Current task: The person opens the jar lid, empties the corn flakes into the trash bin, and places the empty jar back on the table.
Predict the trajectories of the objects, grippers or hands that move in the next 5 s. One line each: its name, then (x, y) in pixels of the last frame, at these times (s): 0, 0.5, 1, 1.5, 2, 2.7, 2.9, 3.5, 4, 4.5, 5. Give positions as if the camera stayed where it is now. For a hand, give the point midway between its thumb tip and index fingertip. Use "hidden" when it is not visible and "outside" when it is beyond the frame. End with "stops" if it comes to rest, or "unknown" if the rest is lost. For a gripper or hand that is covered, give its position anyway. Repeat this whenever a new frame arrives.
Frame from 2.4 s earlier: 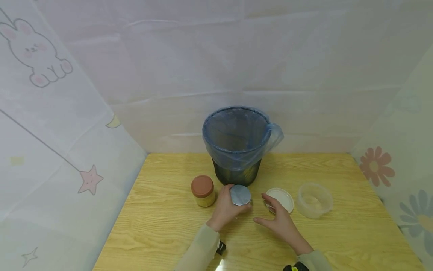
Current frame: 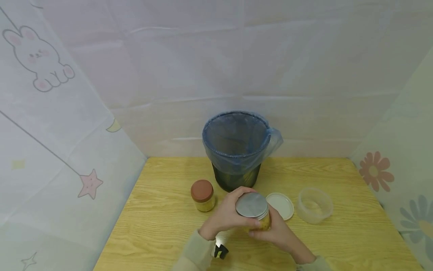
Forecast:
clear plastic jar: (258, 220) (258, 218) (257, 216) (255, 212) (254, 210) (253, 205) (253, 206) (259, 201) (256, 202) (254, 208) (254, 210)
silver metal jar lid: (252, 205) (252, 203) (251, 201) (251, 198) (249, 195) (250, 192) (250, 192) (257, 186) (253, 189) (249, 195) (250, 196)
left hand: (263, 208) (264, 204) (263, 202) (263, 198) (262, 196) (262, 192) (260, 192) (254, 193) (255, 192) (259, 195) (260, 197)
right hand: (254, 217) (251, 215) (250, 212) (251, 208) (251, 204) (255, 200) (255, 199) (260, 195) (256, 198) (251, 203) (254, 203)

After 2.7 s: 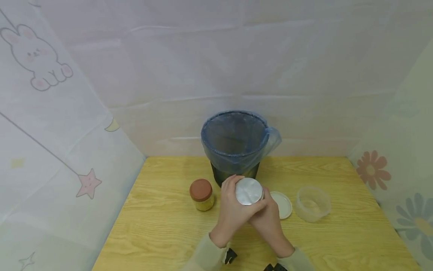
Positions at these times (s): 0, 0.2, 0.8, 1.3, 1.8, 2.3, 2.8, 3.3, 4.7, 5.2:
silver metal jar lid: (249, 191) (249, 191) (256, 185) (252, 188) (248, 193) (249, 195) (255, 190) (253, 191) (252, 191) (246, 195)
left hand: (261, 191) (258, 191) (252, 192) (254, 191) (258, 193) (259, 196) (253, 197) stops

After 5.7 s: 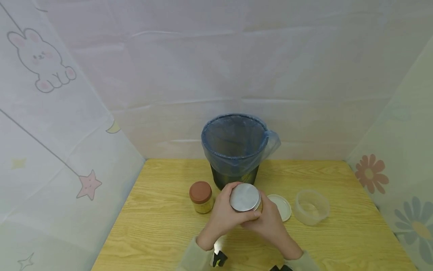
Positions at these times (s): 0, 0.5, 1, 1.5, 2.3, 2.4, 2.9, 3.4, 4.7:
clear plastic jar: (252, 210) (253, 208) (251, 211) (249, 208) (265, 189) (267, 185) (272, 166) (270, 147) (262, 132)
silver metal jar lid: (244, 197) (248, 194) (243, 199) (231, 189) (228, 189) (228, 190) (230, 194) (233, 194) (234, 195)
left hand: (255, 198) (251, 196) (256, 200) (241, 186) (236, 189) (237, 190) (239, 194) (240, 195) (243, 194)
right hand: (250, 208) (253, 204) (247, 209) (248, 210) (267, 192) (269, 188) (275, 168) (273, 149) (270, 134)

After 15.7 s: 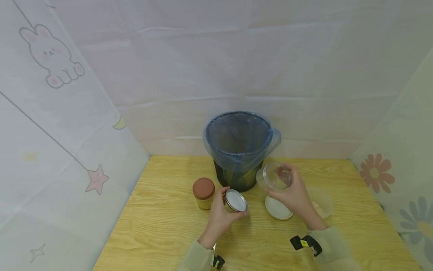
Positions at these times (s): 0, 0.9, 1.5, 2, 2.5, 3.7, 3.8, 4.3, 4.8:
clear plastic jar: (277, 178) (261, 199) (257, 205) stops
silver metal jar lid: (235, 200) (233, 207) (234, 210) (234, 207) stops
left hand: (242, 201) (239, 206) (238, 212) (235, 209) (232, 207) (236, 204) (237, 203) (240, 198) (240, 194)
right hand: (279, 179) (265, 200) (260, 204) (260, 201) (260, 201) (263, 196) (262, 196) (260, 195) (256, 195)

